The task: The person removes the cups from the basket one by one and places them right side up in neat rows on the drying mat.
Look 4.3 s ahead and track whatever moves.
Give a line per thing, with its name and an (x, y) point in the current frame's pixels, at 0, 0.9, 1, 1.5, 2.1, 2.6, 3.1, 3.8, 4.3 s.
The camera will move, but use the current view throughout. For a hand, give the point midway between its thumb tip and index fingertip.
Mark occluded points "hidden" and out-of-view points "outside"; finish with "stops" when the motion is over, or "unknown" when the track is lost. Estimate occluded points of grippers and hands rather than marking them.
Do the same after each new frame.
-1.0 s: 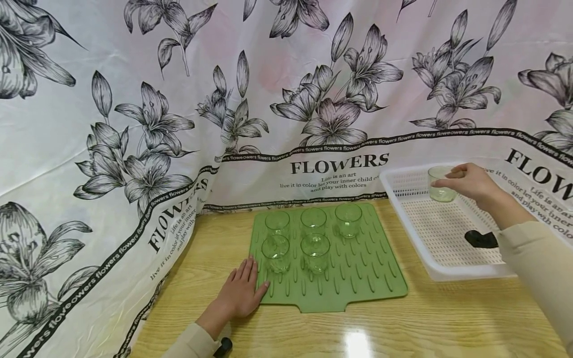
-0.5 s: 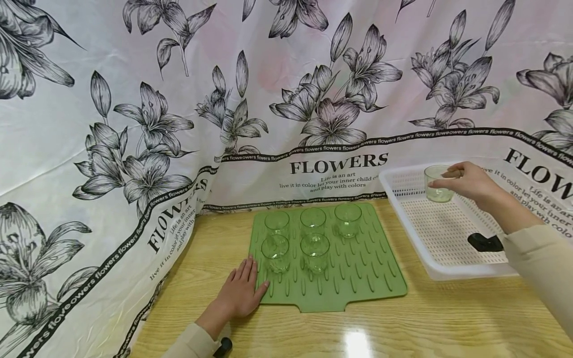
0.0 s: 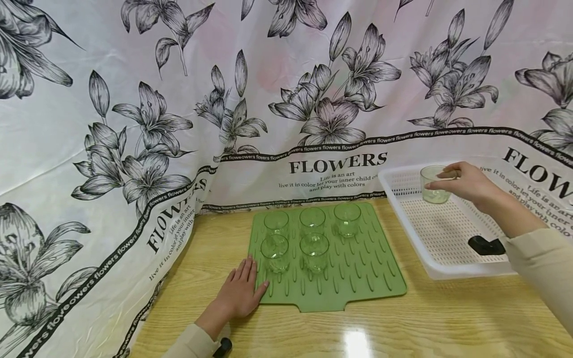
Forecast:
clear green glass cup: (435, 185) (432, 189) (431, 190) (428, 194) (423, 203) (421, 205) (409, 207) (394, 220) (380, 229)
right hand: (439, 176) (435, 180) (434, 181) (430, 187) (424, 196) (421, 197) (410, 201) (394, 214) (380, 223)

